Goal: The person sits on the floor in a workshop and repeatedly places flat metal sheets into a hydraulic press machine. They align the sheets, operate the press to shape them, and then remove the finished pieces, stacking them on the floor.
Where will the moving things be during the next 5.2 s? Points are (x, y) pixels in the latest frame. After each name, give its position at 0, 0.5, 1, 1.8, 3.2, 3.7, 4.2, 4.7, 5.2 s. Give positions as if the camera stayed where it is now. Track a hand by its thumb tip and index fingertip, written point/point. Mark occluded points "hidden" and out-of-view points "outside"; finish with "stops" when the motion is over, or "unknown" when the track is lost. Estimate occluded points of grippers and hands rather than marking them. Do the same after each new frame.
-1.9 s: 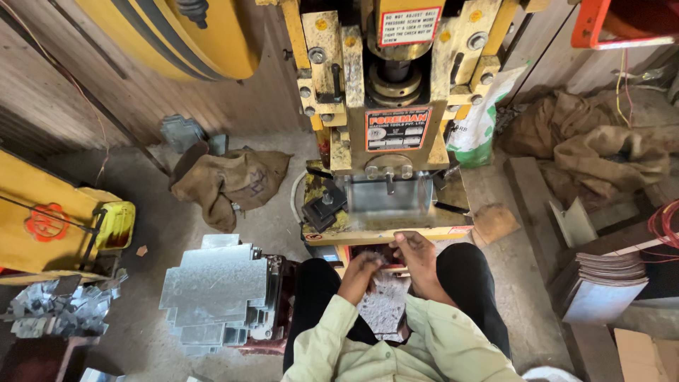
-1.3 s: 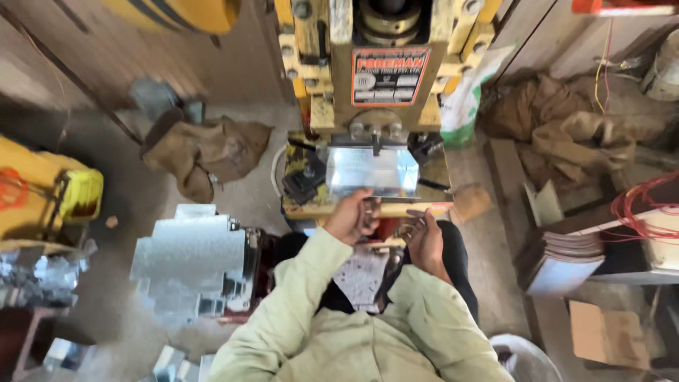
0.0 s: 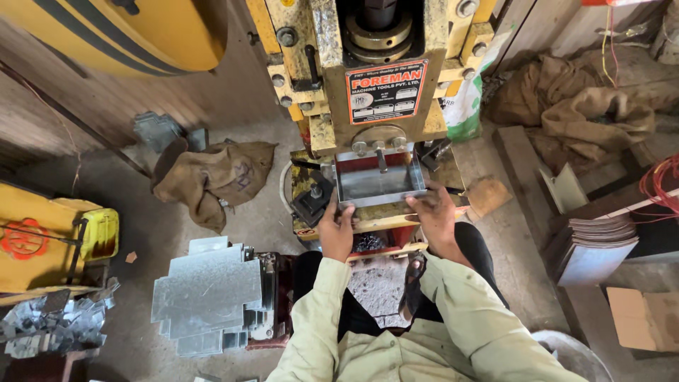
galvanized sheet metal piece: (380, 178) (381, 176) (386, 217) hidden hidden hidden hidden hidden hidden
galvanized sheet metal piece: (208, 290) (208, 290) (208, 290) (208, 290) (314, 267) (395, 216) (389, 208) (389, 195) (386, 219)
left hand: (352, 209)/(339, 191) (355, 209)/(329, 197) (361, 258)/(346, 238) (246, 242)/(232, 233) (263, 274)/(254, 267) (358, 253)/(361, 252) (345, 236)/(354, 228) (330, 231)/(358, 225) (386, 253)/(380, 232)
right hand: (410, 199)/(422, 182) (409, 199)/(434, 177) (425, 217)/(424, 210) (310, 308)/(300, 305) (405, 310)/(379, 275) (444, 231)/(442, 214) (446, 209)/(437, 209) (448, 180)/(426, 189) (410, 302)/(398, 301)

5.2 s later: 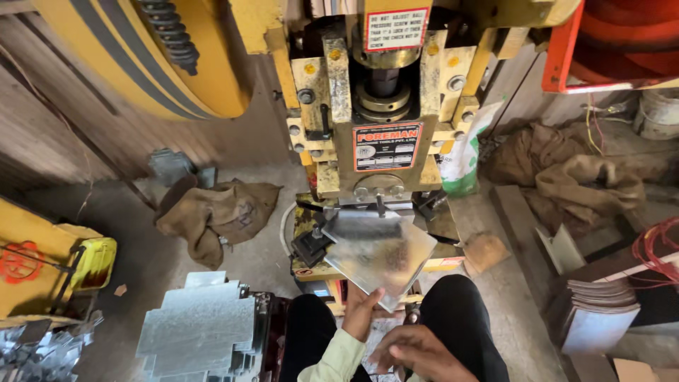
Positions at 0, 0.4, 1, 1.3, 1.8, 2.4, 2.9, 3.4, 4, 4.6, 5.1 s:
galvanized sheet metal piece: (380, 256) (390, 237) (384, 237) (386, 240) (382, 233) (383, 234) (383, 232) (378, 222) (381, 257) (382, 217) (387, 218)
left hand: (378, 290)/(374, 269) (356, 270)/(359, 268) (346, 270)/(352, 257) (329, 267)/(348, 268) (335, 259)/(357, 262) (359, 263)/(354, 247) (370, 284)/(372, 277) (380, 236)/(382, 249) (319, 255)/(346, 246) (351, 241)/(342, 223) (361, 239)/(340, 221)
right hand: (398, 341)/(386, 339) (433, 270)/(435, 254) (439, 255)/(431, 247) (449, 249)/(429, 253) (445, 228)/(431, 228) (406, 262)/(399, 267) (407, 260)/(402, 262) (433, 263)/(410, 266) (420, 252)/(423, 239) (409, 239)/(421, 220) (407, 239)/(429, 211)

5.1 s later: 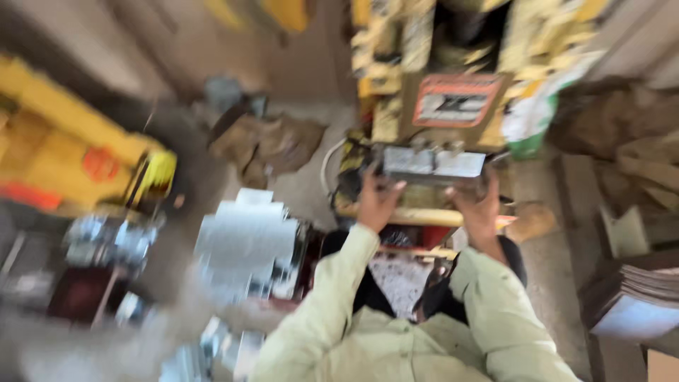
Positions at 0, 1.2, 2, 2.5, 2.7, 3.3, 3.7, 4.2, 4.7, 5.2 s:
galvanized sheet metal piece: (433, 168) (374, 230) hidden hidden hidden hidden hidden hidden hidden hidden
galvanized sheet metal piece: (246, 244) (246, 244) (246, 244) (224, 255) (200, 254) (421, 226) (425, 200) (423, 197) (429, 176) (421, 197)
left hand: (400, 187)/(379, 166) (414, 286)/(417, 278) (287, 227)/(274, 209) (193, 275)/(181, 282) (182, 260)/(165, 261) (377, 215)/(377, 208) (382, 224)/(385, 218) (377, 214)/(384, 209) (358, 207)/(389, 205) (396, 232)/(415, 220)
right hand: (449, 192)/(478, 165) (401, 267)/(406, 254) (358, 293)/(349, 291) (375, 278)/(368, 276) (375, 276)/(368, 276) (460, 254)/(463, 231) (469, 224)/(474, 205) (476, 210)/(467, 200) (504, 189)/(471, 188) (427, 280)/(410, 281)

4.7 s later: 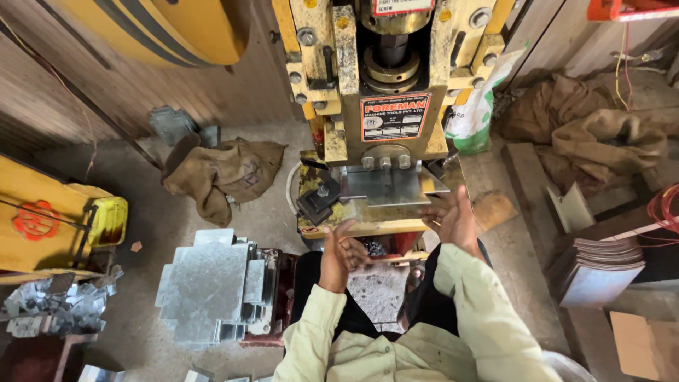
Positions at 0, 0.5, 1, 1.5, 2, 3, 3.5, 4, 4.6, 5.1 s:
galvanized sheet metal piece: (390, 186) (386, 207) (391, 207) (385, 203) (392, 194) (386, 203) (382, 196) (379, 177) (393, 210) (381, 186)
left hand: (324, 228)/(355, 221) (365, 248)/(382, 232) (358, 237)/(356, 229) (349, 237)/(346, 218) (327, 233)/(343, 220) (354, 230)/(350, 212) (367, 256)/(380, 244) (382, 189)/(386, 206) (335, 222)/(355, 212) (352, 217)/(338, 194)
right hand: (461, 190)/(431, 192) (398, 293)/(382, 296) (439, 238)/(438, 217) (440, 216)/(429, 213) (464, 204)/(438, 197) (406, 233)/(401, 236) (403, 226)/(400, 228) (441, 220)/(412, 224) (428, 214)/(433, 201) (402, 209)/(420, 182)

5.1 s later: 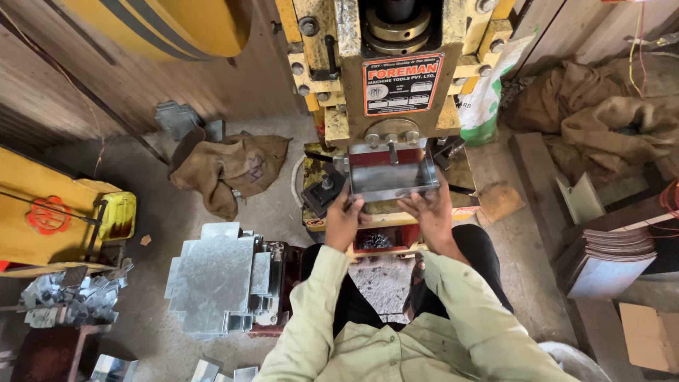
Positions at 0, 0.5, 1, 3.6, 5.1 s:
galvanized sheet metal piece: (392, 174) (389, 160) (390, 167) hidden hidden
left hand: (361, 204)/(348, 181) (356, 183)/(347, 167) (358, 192)/(338, 188) unknown
right hand: (412, 197)/(431, 169) (411, 185)/(431, 170) (412, 188)/(435, 169) (376, 253)/(371, 249) (396, 270)/(391, 267)

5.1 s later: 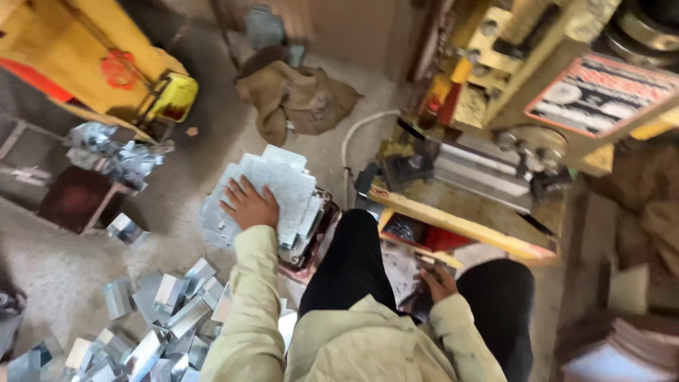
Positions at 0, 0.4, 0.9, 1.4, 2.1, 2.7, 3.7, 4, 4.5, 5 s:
galvanized sheet metal piece: (267, 196) (267, 196) (267, 196) (340, 224) (458, 220) (470, 205) (492, 214) (477, 234) (465, 193) (463, 205)
left hand: (267, 192)/(240, 181) (315, 219)/(291, 197) (297, 214)/(296, 205) (296, 221)/(290, 209) (416, 235)/(416, 229) (417, 212)/(425, 209) (444, 233)/(463, 216) (446, 231)/(441, 210) (432, 203)/(432, 187) (420, 214)/(423, 206)
right hand: (421, 268)/(416, 263) (418, 276)/(414, 271) (409, 269)/(405, 265) (423, 275)/(410, 267) (495, 251)/(488, 241) (513, 232)/(510, 221) (460, 285)/(445, 275) (551, 263)/(550, 249) (504, 254)/(501, 234) (496, 261)/(489, 258)

